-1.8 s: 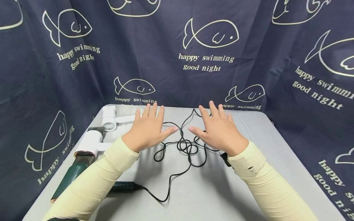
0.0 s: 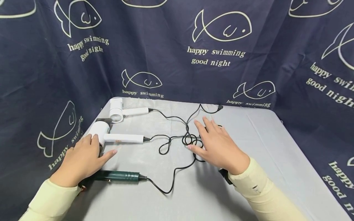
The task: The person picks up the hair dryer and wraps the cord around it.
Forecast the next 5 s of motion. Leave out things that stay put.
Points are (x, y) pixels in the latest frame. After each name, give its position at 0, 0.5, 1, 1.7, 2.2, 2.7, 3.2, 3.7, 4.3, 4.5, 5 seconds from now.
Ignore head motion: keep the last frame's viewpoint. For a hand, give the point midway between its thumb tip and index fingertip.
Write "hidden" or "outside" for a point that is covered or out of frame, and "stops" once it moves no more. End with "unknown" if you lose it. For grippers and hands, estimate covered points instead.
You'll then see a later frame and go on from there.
dark green hair dryer with black cord: (98, 176) (98, 176) (98, 176) (97, 173) (97, 173) (100, 157) (107, 133) (112, 109) (123, 95) (129, 91) (141, 92)
left hand: (109, 147) (94, 156) (86, 165) (89, 173) (90, 174) (98, 152) (104, 126) (109, 104) (119, 91) (124, 90) (138, 93)
right hand: (195, 134) (194, 137) (193, 140) (194, 141) (194, 141) (190, 138) (193, 133) (197, 128) (209, 123) (211, 123) (205, 127)

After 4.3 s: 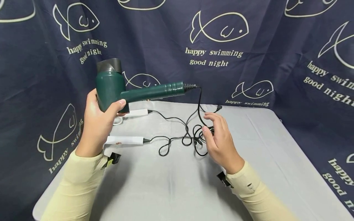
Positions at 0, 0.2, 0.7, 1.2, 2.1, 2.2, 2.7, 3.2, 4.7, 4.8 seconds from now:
dark green hair dryer with black cord: (121, 96) (125, 92) (136, 94) (142, 100) (149, 109) (149, 109) (148, 112) (142, 107) (132, 96) (130, 95)
left hand: (117, 93) (122, 92) (136, 95) (139, 96) (145, 102) (146, 102) (146, 104) (141, 101) (130, 93) (128, 91)
right hand: (208, 123) (210, 123) (204, 127) (195, 132) (209, 116) (211, 114) (212, 108) (204, 114) (189, 143) (188, 145)

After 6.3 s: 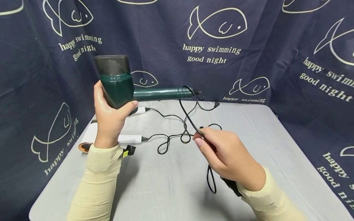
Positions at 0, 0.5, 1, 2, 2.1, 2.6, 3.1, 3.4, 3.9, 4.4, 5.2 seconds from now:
dark green hair dryer with black cord: (131, 94) (137, 99) (141, 106) (143, 112) (143, 112) (139, 110) (135, 106) (135, 104) (136, 102) (134, 97) (132, 94)
left hand: (127, 89) (134, 92) (138, 97) (140, 103) (140, 104) (137, 102) (133, 97) (132, 96) (133, 95) (130, 91) (129, 88)
right hand: (200, 143) (207, 127) (214, 115) (212, 104) (212, 104) (205, 107) (199, 114) (197, 120) (191, 122) (187, 127) (182, 133)

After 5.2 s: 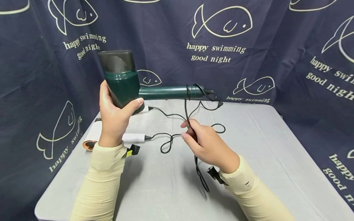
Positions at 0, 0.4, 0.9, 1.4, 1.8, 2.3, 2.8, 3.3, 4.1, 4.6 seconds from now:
dark green hair dryer with black cord: (137, 93) (139, 93) (139, 92) (142, 94) (147, 99) (154, 106) (155, 110) (156, 113) (152, 108) (146, 101)
left hand: (133, 87) (135, 86) (134, 86) (137, 86) (145, 91) (151, 96) (152, 98) (153, 103) (150, 99) (143, 91)
right hand: (186, 132) (186, 135) (187, 135) (188, 134) (195, 129) (207, 123) (214, 118) (214, 116) (202, 124) (192, 130)

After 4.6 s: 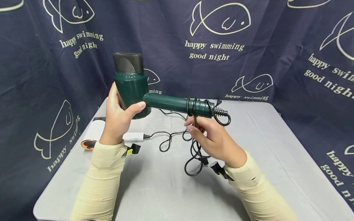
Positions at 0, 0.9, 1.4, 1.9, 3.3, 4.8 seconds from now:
dark green hair dryer with black cord: (144, 99) (137, 93) (136, 91) (137, 91) (151, 101) (151, 115)
left hand: (141, 89) (133, 86) (132, 85) (133, 83) (147, 90) (149, 104)
right hand: (191, 128) (188, 140) (192, 141) (195, 141) (208, 129) (206, 126)

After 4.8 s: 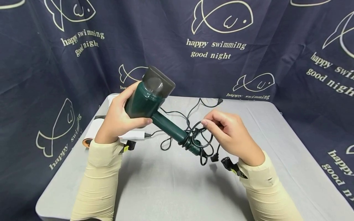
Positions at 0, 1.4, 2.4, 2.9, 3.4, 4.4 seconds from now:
dark green hair dryer with black cord: (153, 114) (152, 109) (151, 101) (149, 98) (144, 94) (147, 97)
left hand: (151, 103) (151, 98) (147, 89) (145, 87) (139, 83) (143, 86)
right hand: (207, 125) (195, 127) (199, 134) (195, 139) (193, 153) (207, 147)

